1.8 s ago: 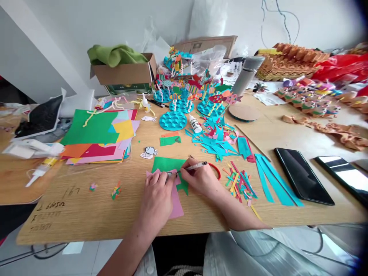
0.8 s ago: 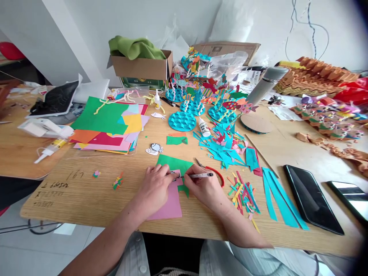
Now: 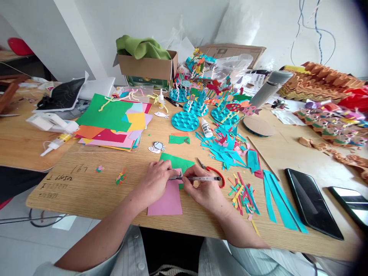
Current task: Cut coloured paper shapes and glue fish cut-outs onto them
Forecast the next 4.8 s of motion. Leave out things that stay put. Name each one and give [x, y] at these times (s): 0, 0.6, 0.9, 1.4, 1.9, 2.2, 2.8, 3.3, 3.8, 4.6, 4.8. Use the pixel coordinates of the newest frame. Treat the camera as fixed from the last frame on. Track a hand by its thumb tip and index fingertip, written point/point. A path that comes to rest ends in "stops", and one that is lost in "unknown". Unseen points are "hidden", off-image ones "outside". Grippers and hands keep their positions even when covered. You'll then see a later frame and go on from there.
clear pen with black ends: [200, 179] [194, 180] [194, 180] [194, 180] [194, 180] [194, 179] [197, 176] [197, 175] [198, 173] [200, 170] [200, 170]

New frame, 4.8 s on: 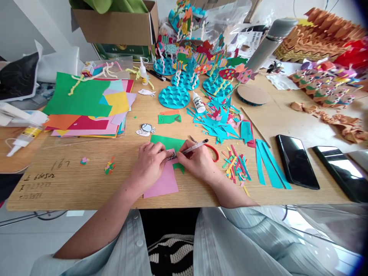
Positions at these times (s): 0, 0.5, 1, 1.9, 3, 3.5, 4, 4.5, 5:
clear pen with black ends: [193, 147] [193, 148] [193, 147] [191, 157] [204, 150] [188, 153] [187, 154] [184, 156] [184, 159]
left hand: [169, 157]/[174, 155] [170, 157]/[173, 155] [170, 157]/[174, 155] [171, 157]/[173, 155] [171, 156]/[173, 155] [170, 157]/[174, 155] [170, 157]/[174, 153] [168, 160]/[171, 158] [177, 173]/[170, 160]
right hand: [178, 155]/[181, 157] [178, 155]/[181, 157] [177, 154]/[181, 156] [177, 157]/[182, 162] [185, 148]/[187, 153] [183, 151]/[180, 155] [182, 151]/[178, 155] [181, 154]/[177, 157] [178, 153]/[176, 158]

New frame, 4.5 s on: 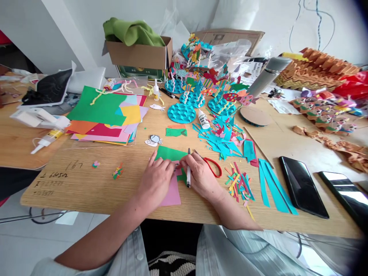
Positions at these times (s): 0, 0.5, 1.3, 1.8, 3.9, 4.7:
clear pen with black ends: [189, 169] [188, 171] [174, 148] [173, 150] [189, 170] [180, 177]
left hand: [173, 171]/[175, 169] [181, 185]/[175, 171] [182, 184]/[175, 174] [182, 185]/[176, 173] [156, 164]/[169, 162] [156, 170]/[167, 171]
right hand: [185, 166]/[182, 169] [183, 164]/[181, 170] [161, 147]/[162, 158] [160, 152]/[164, 161] [171, 175]/[172, 176] [166, 175]/[163, 176]

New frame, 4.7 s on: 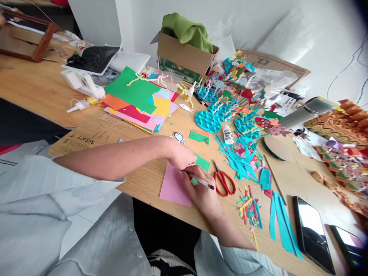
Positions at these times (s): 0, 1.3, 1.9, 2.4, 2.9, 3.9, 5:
clear pen with black ends: [201, 180] [204, 179] [205, 179] [205, 180] [205, 178] [208, 178] [208, 176]
left hand: [179, 166]/[186, 170] [178, 166]/[182, 172] [178, 168]/[182, 173] [179, 166]/[182, 172] [179, 167]/[183, 172] [177, 168]/[178, 175] [176, 166]/[178, 173]
right hand: [186, 174]/[183, 173] [188, 174]/[186, 175] [190, 174]/[189, 176] [191, 175]/[190, 177] [191, 174]/[190, 177] [193, 175]/[192, 176] [195, 174]/[193, 176]

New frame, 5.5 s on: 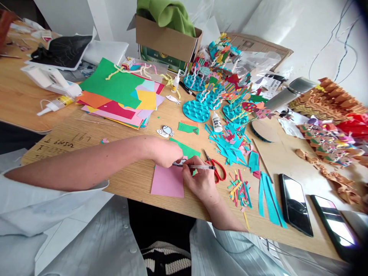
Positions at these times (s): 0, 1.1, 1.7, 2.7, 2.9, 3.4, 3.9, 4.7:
clear pen with black ends: [199, 166] [210, 163] [207, 160] [190, 141] [188, 143] [187, 144] [184, 144] [183, 145]
left hand: [166, 160]/[169, 167] [165, 159]/[169, 167] [169, 162]/[170, 168] [193, 185]/[182, 167] [193, 185]/[182, 167] [192, 185]/[183, 169] [191, 184]/[182, 170] [190, 184]/[180, 173]
right hand: [186, 166]/[185, 169] [196, 163]/[196, 167] [194, 163]/[193, 166] [174, 145]/[176, 145] [173, 147]/[174, 151] [174, 148]/[174, 153] [172, 149]/[172, 153] [171, 150]/[172, 155]

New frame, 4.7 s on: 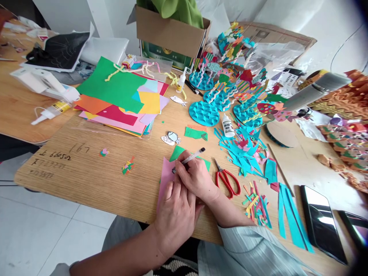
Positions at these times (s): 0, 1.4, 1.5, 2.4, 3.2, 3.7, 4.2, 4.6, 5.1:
clear pen with black ends: [192, 157] [194, 159] [194, 159] [191, 158] [197, 162] [207, 161] [207, 167] [201, 184] [198, 184]
left hand: [200, 201]/[188, 186] [199, 200]/[189, 185] [200, 200]/[190, 185] [199, 200]/[189, 185] [199, 200]/[190, 184] [199, 200]/[190, 180] [198, 200]/[191, 179] [195, 198]/[192, 182] [189, 196]/[191, 181]
right hand: [178, 163]/[179, 168] [179, 162]/[180, 168] [178, 163]/[180, 169] [177, 164]/[178, 170] [182, 164]/[183, 170] [188, 158]/[188, 165] [198, 165]/[193, 162] [194, 179]/[189, 174] [194, 178]/[187, 173]

